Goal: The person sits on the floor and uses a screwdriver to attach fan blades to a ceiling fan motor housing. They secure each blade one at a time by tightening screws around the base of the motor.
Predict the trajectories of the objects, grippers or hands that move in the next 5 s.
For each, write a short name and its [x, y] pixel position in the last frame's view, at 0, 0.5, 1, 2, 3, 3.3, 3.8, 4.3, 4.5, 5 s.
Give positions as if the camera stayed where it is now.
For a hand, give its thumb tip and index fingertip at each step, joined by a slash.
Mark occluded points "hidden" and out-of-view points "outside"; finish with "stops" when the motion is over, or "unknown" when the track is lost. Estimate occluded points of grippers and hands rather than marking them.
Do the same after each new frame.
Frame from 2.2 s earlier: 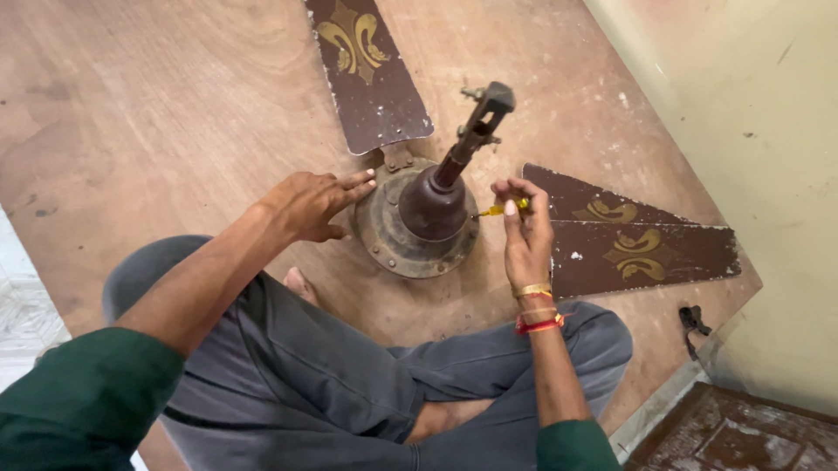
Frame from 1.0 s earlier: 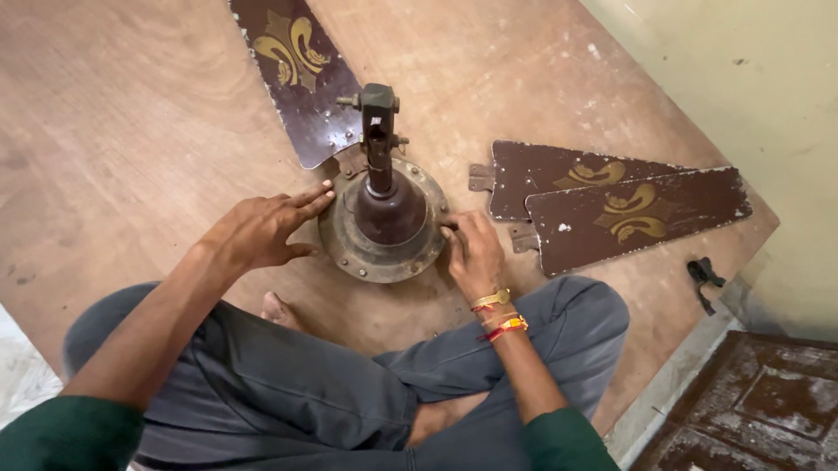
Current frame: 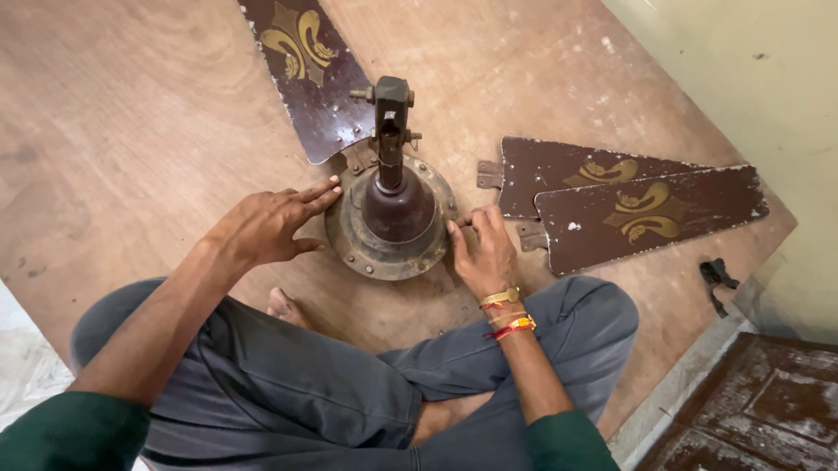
small dark screw: [450, 221] [449, 222] [450, 221] [449, 222] [448, 222] [450, 222] [462, 247] hidden hidden hidden
right hand: [452, 225]/[462, 223] [450, 225]/[461, 219] [451, 225]/[458, 216] [446, 228]/[459, 212] [453, 226]/[453, 219] [458, 219]/[451, 215] [465, 250]/[468, 238] [447, 205]/[458, 203] [455, 208]/[454, 197] [453, 208]/[452, 196]

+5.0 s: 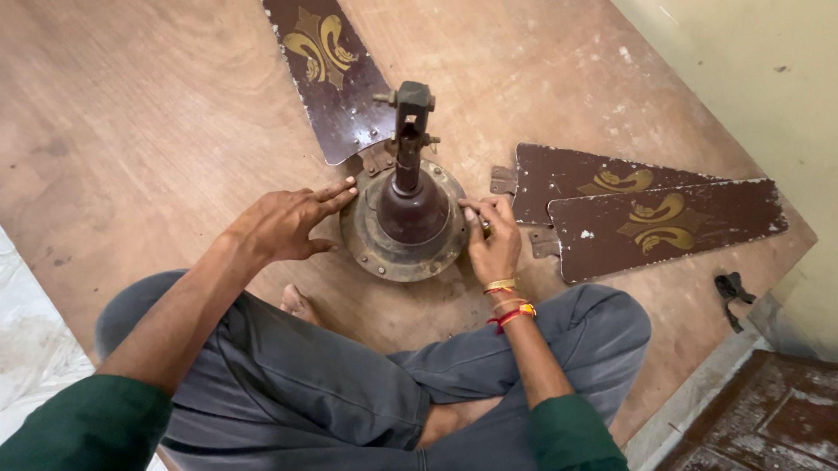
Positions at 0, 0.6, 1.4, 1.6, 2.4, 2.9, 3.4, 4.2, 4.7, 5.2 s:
yellow screwdriver: [484, 224] [487, 227] [482, 226] [482, 230] [488, 227] [491, 226] [495, 225] [500, 230] [492, 267] [496, 258]
small dark screw: [465, 205] [466, 206] [466, 206] [464, 209] [464, 205] [465, 205] [475, 202] [475, 205] [479, 213] [497, 202]
right hand: [467, 211]/[466, 199] [465, 211]/[471, 198] [467, 211]/[468, 202] [460, 214]/[474, 199] [464, 211]/[467, 200] [464, 208]/[473, 200] [477, 206]/[473, 198] [477, 210]/[478, 201] [480, 217]/[476, 213] [511, 209]/[495, 200]

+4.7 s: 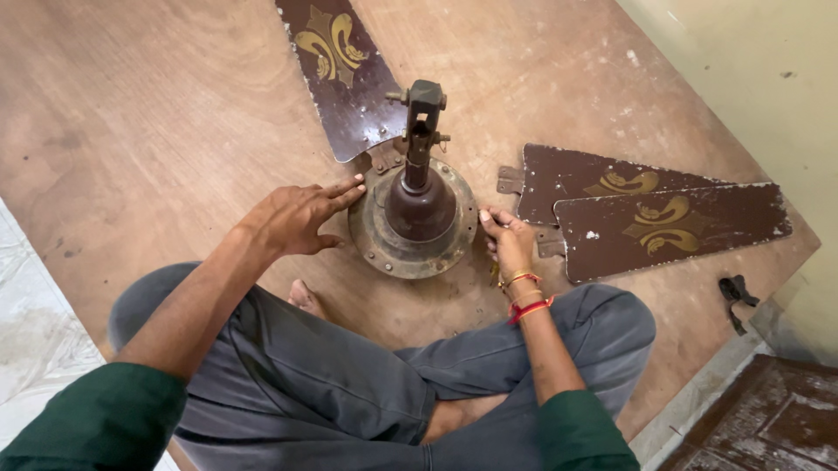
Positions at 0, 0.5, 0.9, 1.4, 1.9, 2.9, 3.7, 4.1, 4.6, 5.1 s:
yellow screwdriver: [496, 266] [500, 256] [502, 257] [514, 246] [522, 244] [499, 298] stops
brown fan blade with gold motif: [666, 228] [666, 228] [666, 228] [666, 228] [666, 228] [657, 231] [596, 216] [606, 224] [601, 226] [597, 226]
small dark screw: [483, 212] [502, 201] [514, 195] [493, 248] [490, 268] stops
right hand: [484, 216]/[480, 212] [516, 208]/[500, 199] [526, 203]/[508, 194] [490, 247]/[493, 237] [503, 237]/[509, 233] [574, 232]/[619, 267] [541, 237]/[540, 233] [541, 239]/[542, 241] [536, 240]/[530, 244] [531, 240]/[528, 242]

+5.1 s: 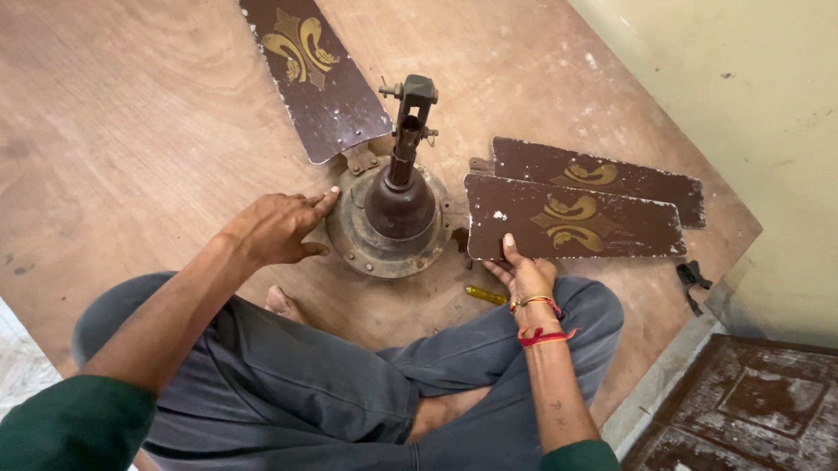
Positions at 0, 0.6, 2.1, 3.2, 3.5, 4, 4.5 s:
small dark screw: [469, 264] [469, 264] [450, 223] [450, 227] [449, 225] stops
right hand: [508, 237]/[505, 240] [475, 284]/[478, 276] [457, 226]/[452, 215] [457, 231]/[452, 223] [455, 230]/[449, 224] [451, 227]/[455, 217] [441, 212]/[452, 224]

